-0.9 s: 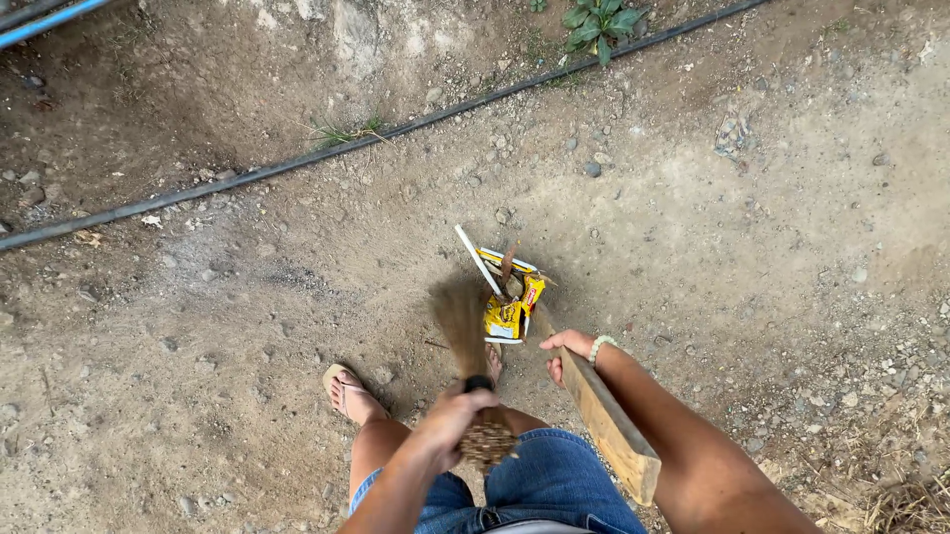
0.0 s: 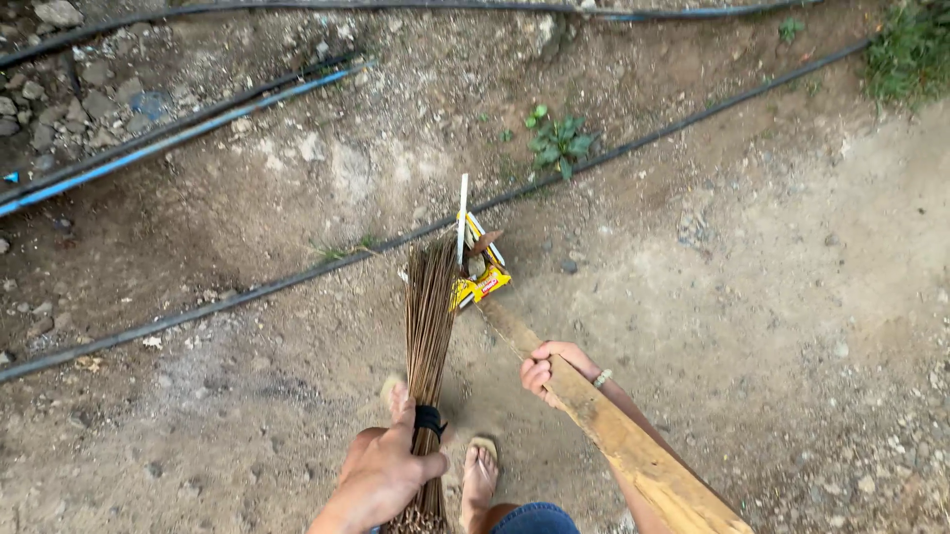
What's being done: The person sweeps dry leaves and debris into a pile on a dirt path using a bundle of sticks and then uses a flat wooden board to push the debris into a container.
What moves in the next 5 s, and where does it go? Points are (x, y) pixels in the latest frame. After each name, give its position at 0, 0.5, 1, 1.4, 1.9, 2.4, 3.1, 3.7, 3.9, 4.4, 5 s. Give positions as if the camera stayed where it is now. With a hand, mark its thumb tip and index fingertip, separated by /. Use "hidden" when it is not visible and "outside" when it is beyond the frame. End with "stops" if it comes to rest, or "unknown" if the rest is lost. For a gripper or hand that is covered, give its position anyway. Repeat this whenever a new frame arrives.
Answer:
brown stick broom: (427, 383) (356, 162) (302, 104) outside (362, 14) (370, 67) outside outside outside outside outside
yellow dustpan with wooden handle: (484, 289) (454, 156) (447, 135) (452, 131) (452, 119) (467, 116) (524, 97) (530, 102) (534, 102) (535, 92) (530, 99)
left hand: (439, 462)/(412, 409) (358, 215)/(358, 186) (263, 146)/(262, 138) outside (351, 53)/(340, 38) (339, 108)/(337, 91) (439, 0)/outside outside outside outside (446, 22)/(422, 25)
right hand: (537, 353)/(533, 360) (488, 201)/(486, 208) (465, 159)/(462, 168) (458, 180)/(453, 191) (449, 168)/(439, 180) (496, 160)/(487, 168) (545, 135)/(543, 142) (533, 146)/(525, 158) (534, 151)/(527, 165) (538, 140)/(534, 150) (539, 145)/(531, 157)

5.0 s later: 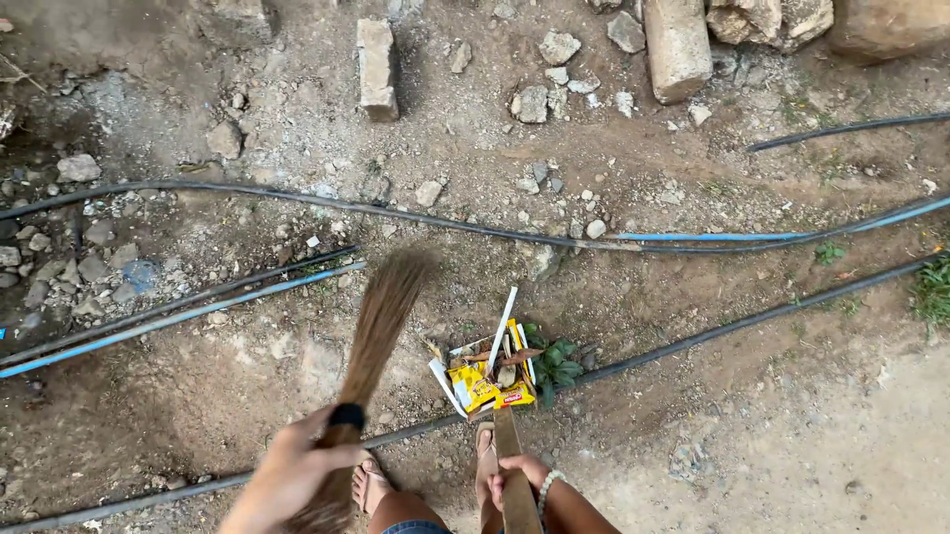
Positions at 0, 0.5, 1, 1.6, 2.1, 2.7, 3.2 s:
brown stick broom: (358, 389) (389, 396) (410, 374) (357, 424) (393, 448) (385, 435) (366, 430)
left hand: (363, 451)/(349, 414) (393, 462)/(385, 413) (401, 454)/(392, 402) (375, 501)/(353, 454) (385, 529)/(369, 487) (395, 514)/(375, 456) outside/(353, 462)

